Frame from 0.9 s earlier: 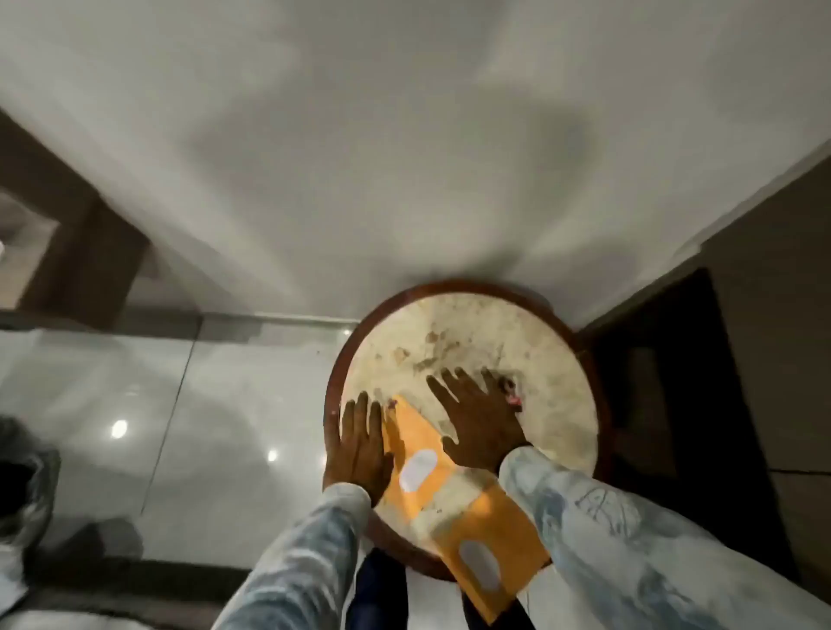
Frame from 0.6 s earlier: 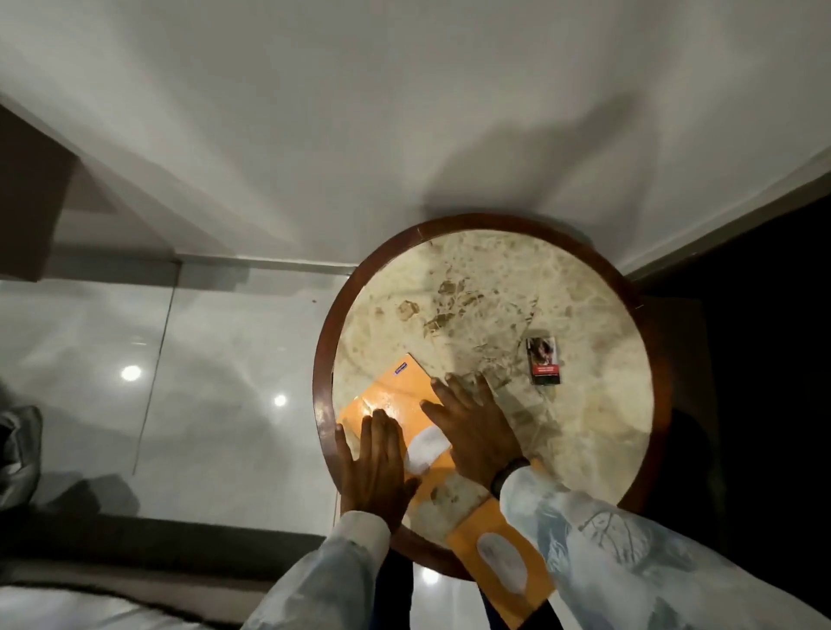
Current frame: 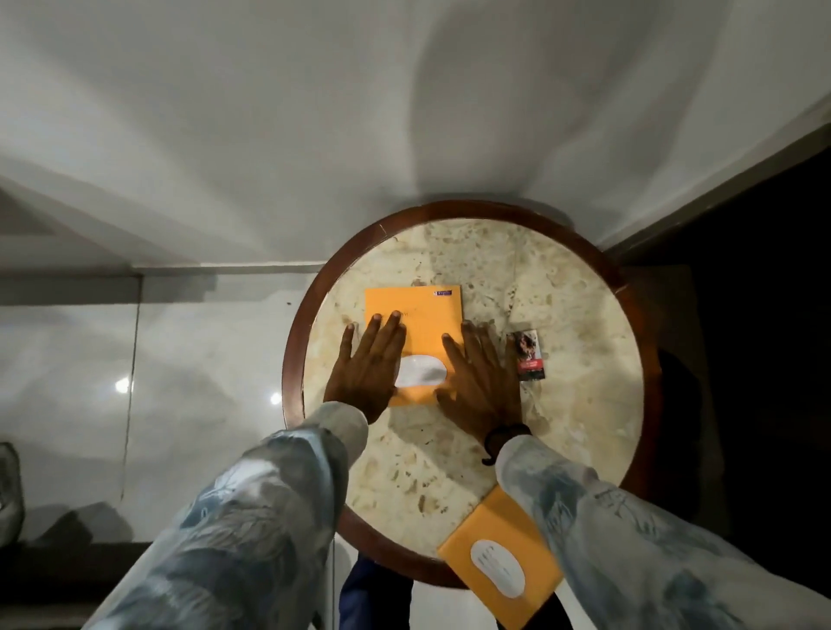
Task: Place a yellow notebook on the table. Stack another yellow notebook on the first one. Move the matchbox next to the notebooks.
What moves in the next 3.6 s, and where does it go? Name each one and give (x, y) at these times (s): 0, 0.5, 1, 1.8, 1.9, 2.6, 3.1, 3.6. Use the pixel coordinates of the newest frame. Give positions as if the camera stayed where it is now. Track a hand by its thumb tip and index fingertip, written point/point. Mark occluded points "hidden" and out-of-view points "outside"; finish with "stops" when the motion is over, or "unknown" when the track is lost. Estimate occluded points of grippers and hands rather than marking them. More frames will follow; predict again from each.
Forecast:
yellow notebook with white label: (510, 553) (530, 540) (514, 492) (420, 346) stops
left hand: (394, 371)/(399, 322) (486, 525)/(483, 486) (463, 479)/(458, 464) (392, 354)/(387, 332) (393, 355)/(389, 329) (389, 360)/(365, 333) (406, 355)/(382, 317) (449, 367)/(429, 318)
right hand: (439, 384)/(448, 334) (545, 557)/(584, 569) (531, 496)/(551, 498) (440, 331)/(450, 330) (444, 330)/(458, 313) (439, 350)/(461, 334) (466, 345)/(484, 333) (523, 365)/(519, 335)

